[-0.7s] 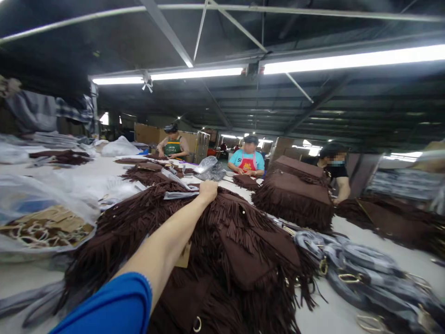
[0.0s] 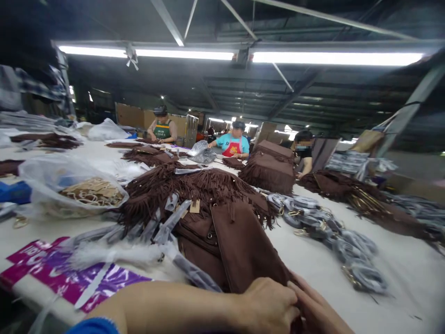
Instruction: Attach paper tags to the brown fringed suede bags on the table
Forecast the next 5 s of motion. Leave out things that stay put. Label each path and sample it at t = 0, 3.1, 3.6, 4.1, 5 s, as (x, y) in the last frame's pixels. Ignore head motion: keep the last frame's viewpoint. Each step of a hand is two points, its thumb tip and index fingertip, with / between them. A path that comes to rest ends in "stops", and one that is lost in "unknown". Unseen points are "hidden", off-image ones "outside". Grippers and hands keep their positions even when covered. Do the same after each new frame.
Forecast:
brown fringed suede bag: (245, 249) hidden hidden (230, 226) (230, 226)
brown paper tag with string: hidden hidden (99, 195) (143, 183) (333, 275)
left hand: (300, 320)/(295, 325) (103, 190)/(100, 189) (106, 184)/(103, 179) (135, 180)/(136, 185) (270, 279)/(262, 278)

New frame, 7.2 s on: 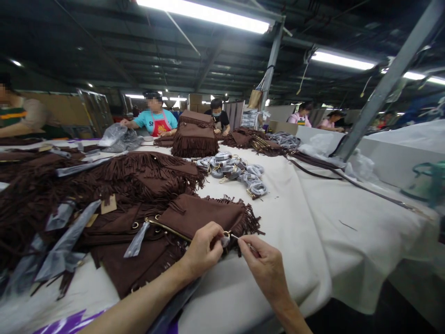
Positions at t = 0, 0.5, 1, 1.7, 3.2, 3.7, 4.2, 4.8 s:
brown paper tag with string: hidden hidden hidden (250, 256) (251, 245) (259, 245) hidden hidden
left hand: (219, 242)/(223, 245) (227, 240)/(222, 248) (229, 234)/(235, 233) (229, 210)/(229, 212) (224, 223)/(222, 225) (238, 238)/(244, 225) (256, 248)/(259, 248) (291, 248)/(304, 234)
right hand: (240, 241)/(238, 248) (239, 240)/(237, 248) (238, 240)/(234, 246) (233, 223)/(234, 230) (247, 250)/(245, 229) (263, 241)/(256, 245) (257, 235)/(249, 223) (234, 244)/(235, 232)

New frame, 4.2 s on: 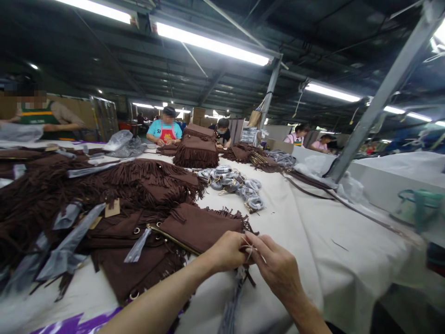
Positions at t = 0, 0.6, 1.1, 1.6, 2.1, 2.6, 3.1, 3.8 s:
brown fringed suede bag: (200, 230) (200, 230) (200, 230) (200, 230) (200, 230) (200, 230) (200, 230) (214, 235)
thin clear plastic fastener: hidden hidden hidden hidden (60, 291) (119, 290) (192, 288) (213, 270)
left hand: (254, 259)/(256, 260) (285, 258)/(297, 247) (61, 236)/(74, 237) outside/(25, 322) (4, 333)/(29, 322) (66, 321)/(92, 281) (200, 286)/(187, 321) (181, 226)/(178, 234)
right hand: (255, 247)/(248, 234) (232, 255)/(234, 244) unknown

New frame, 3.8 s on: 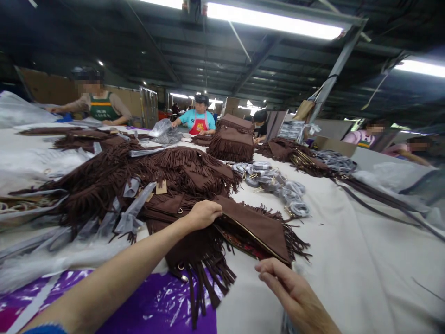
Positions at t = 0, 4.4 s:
coiled strap wrapped in plastic: (298, 208) (291, 191)
left hand: (220, 214)/(217, 221) (292, 203)/(298, 201)

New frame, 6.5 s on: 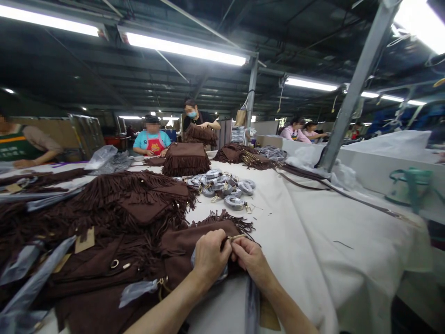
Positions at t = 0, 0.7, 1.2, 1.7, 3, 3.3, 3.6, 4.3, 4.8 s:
brown fringed suede bag: (198, 246) (198, 247) (196, 249) (194, 249) (197, 253) (198, 251) (207, 249) (211, 252) (201, 251)
coiled strap wrapped in plastic: (210, 263) (206, 260) (212, 266) (212, 270) (201, 267) (201, 267) (209, 283) (205, 308) (208, 272)
thin clear plastic fastener: (234, 245) (238, 238) (239, 236) (231, 241) (236, 246) (236, 249) hidden hidden hidden
left hand: (225, 242)/(223, 248) (228, 247)/(232, 245) (231, 237)/(230, 242) (226, 225)/(225, 231) (233, 248)/(237, 252) (232, 250)/(237, 253) (207, 247)/(216, 248) (177, 251)/(181, 258) (168, 259)/(172, 267)
right hand: (231, 242)/(235, 252) (233, 242)/(235, 253) (231, 242)/(234, 253) (241, 240)/(242, 237) (239, 248)/(237, 253) (238, 252)/(234, 257) (227, 275)/(222, 267) (234, 314)/(217, 317) (228, 270)/(213, 267)

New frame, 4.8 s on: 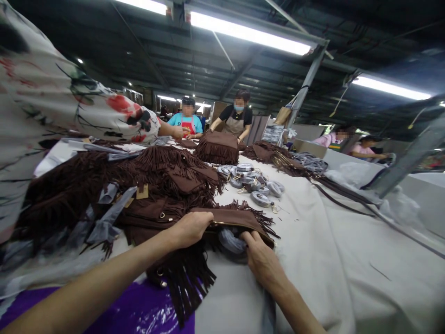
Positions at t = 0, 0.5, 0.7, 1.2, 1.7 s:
brown fringed suede bag: (233, 225) (229, 225) (225, 227) (221, 233) (223, 232)
left hand: (205, 222)/(207, 229) (208, 228)/(211, 233) (210, 239)/(211, 243) (172, 259)/(174, 261) (180, 261)/(182, 264)
right hand: (251, 248)/(237, 241) (236, 246)/(230, 243) (239, 240)/(228, 232) (204, 279)/(193, 271) (192, 274)/(183, 267)

